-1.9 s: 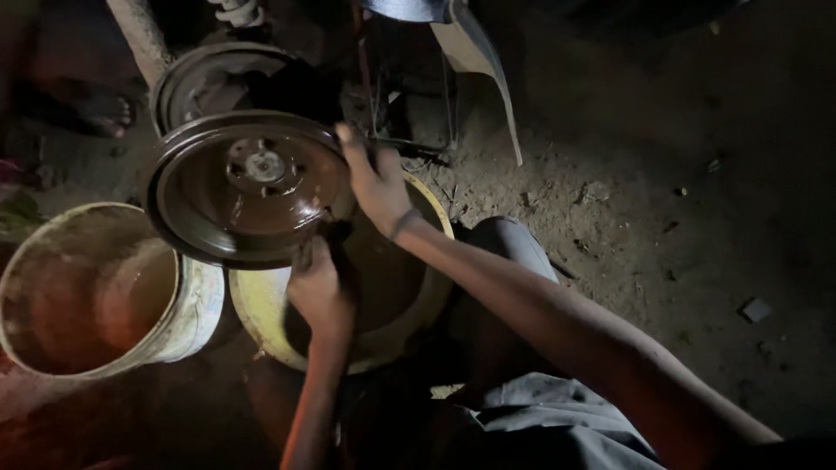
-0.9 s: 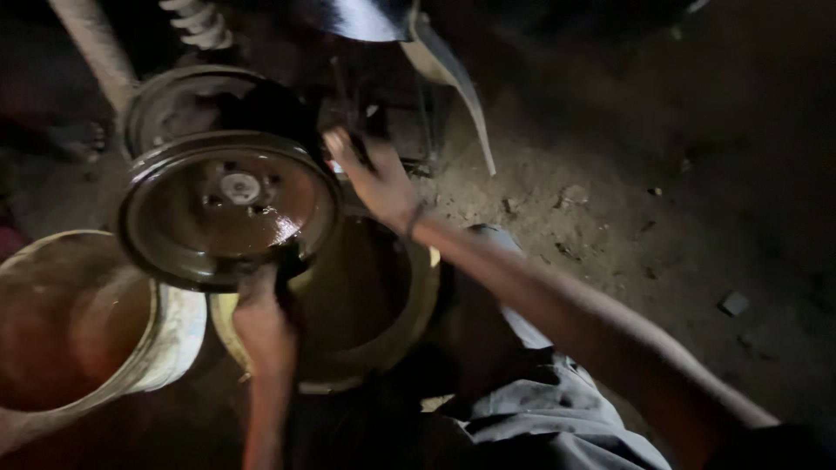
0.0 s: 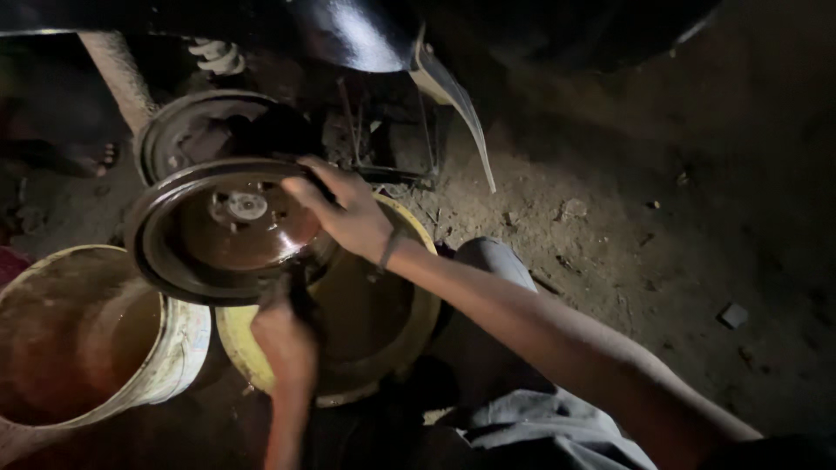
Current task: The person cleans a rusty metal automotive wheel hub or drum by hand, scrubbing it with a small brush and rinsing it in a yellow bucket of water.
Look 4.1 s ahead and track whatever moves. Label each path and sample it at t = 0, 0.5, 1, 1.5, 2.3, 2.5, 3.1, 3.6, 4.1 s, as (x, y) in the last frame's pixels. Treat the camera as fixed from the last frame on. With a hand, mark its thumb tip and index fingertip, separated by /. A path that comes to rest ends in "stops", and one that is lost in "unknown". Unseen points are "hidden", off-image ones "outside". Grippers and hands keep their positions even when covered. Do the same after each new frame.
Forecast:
rusty metal wheel drum: (235, 228) (240, 228) (242, 233) (242, 223) (238, 224) (240, 216) (232, 229) (231, 221) (218, 226)
small dark scrubber: (290, 277) (276, 280) (273, 293) (285, 280) (298, 278) (291, 268) (263, 277) (266, 271) (247, 278)
left hand: (280, 298)/(281, 280) (289, 306)/(277, 275) (266, 308)/(260, 292) (287, 289)/(280, 271) (298, 293)/(294, 272) (292, 292)/(284, 272) (258, 291)/(252, 279) (263, 299)/(258, 279) (248, 309)/(242, 276)
right hand: (293, 189)/(301, 163) (271, 178)/(287, 152) (326, 202)/(330, 175) (341, 230)/(354, 214) (314, 198)/(332, 175) (346, 217)/(350, 198) (330, 213)/(341, 194) (321, 212)/(335, 189) (324, 219)/(338, 199)

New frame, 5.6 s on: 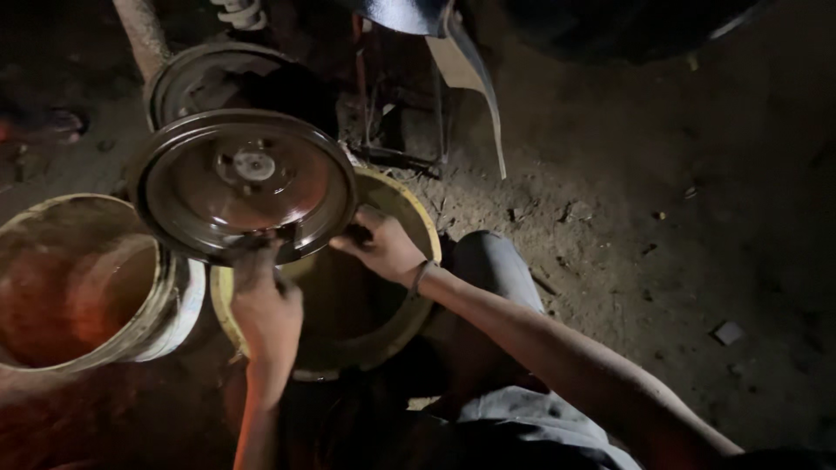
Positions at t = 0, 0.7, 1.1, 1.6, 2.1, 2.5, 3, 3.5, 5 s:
rusty metal wheel drum: (244, 185) (238, 167) (241, 178) (232, 178) (251, 182) (245, 182) (254, 185) (255, 180) (248, 192)
small dark scrubber: (269, 243) (259, 234) (272, 246) (269, 236) (274, 241) (283, 244) (280, 243) (286, 242) (288, 247)
right hand: (331, 235)/(347, 218) (322, 218)/(339, 173) (327, 158)/(344, 143) (323, 146)/(330, 124) (353, 213)/(367, 187) (339, 186)/(353, 184) (342, 171)/(363, 159) (352, 204)/(376, 169) (373, 170)/(378, 149)

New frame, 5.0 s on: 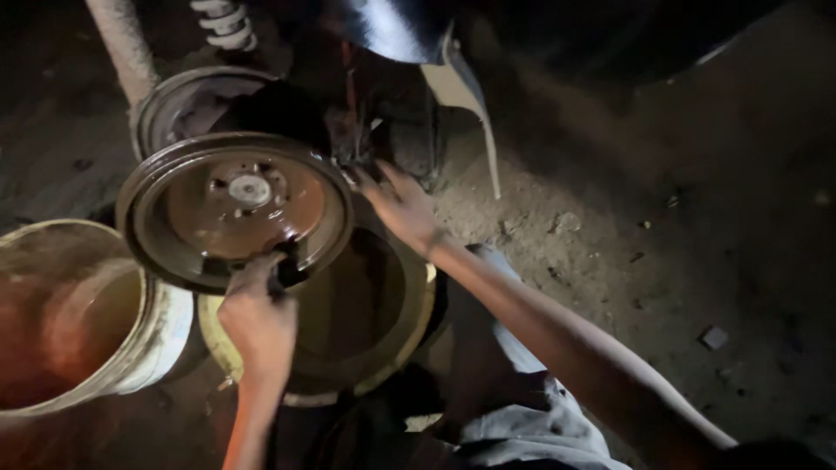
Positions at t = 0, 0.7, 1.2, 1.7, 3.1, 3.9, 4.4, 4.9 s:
rusty metal wheel drum: (236, 210) (231, 200) (233, 192) (245, 183) (233, 202) (223, 193) (212, 200) (248, 178)
small dark scrubber: (280, 262) (283, 259) (292, 247) (255, 243) hidden (261, 240) (257, 259) (226, 246)
left hand: (281, 293)/(272, 253) (285, 286)/(283, 273) (308, 271)/(294, 231) (278, 271)/(272, 239) (339, 313)/(338, 301) (280, 273)/(272, 250) (272, 297)/(266, 266) (252, 281)/(243, 249)
right hand: (360, 182)/(365, 160) (305, 171)/(331, 141) (321, 213)/(351, 188) (328, 222)/(363, 189) (180, 155)/(173, 137) (219, 135)/(219, 118) (239, 135)/(268, 107) (273, 118)/(341, 98)

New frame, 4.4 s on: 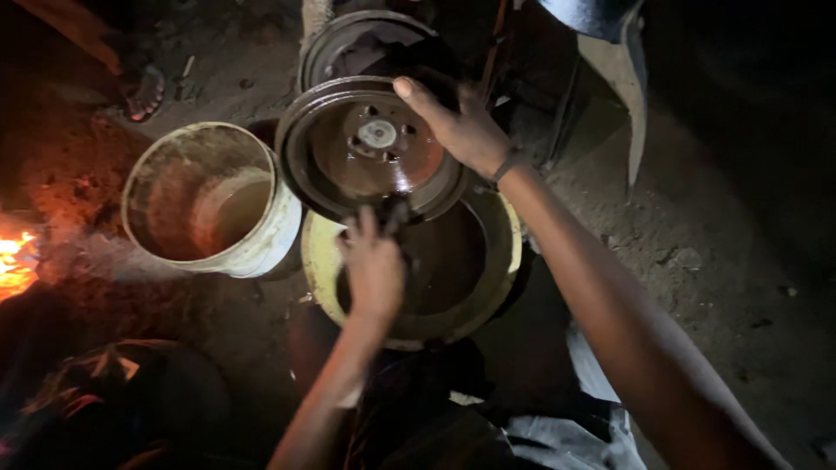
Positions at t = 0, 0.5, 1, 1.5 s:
rusty metal wheel drum: (372, 149) (402, 136) stops
small dark scrubber: (387, 213) (366, 193) (379, 186) (370, 180)
left hand: (389, 251)/(392, 221) (378, 231)/(379, 200) (386, 222)/(380, 205) (404, 211)/(383, 171)
right hand: (421, 93)/(440, 74) (450, 84)/(507, 78) (481, 90)/(511, 85) (347, 65)/(356, 52)

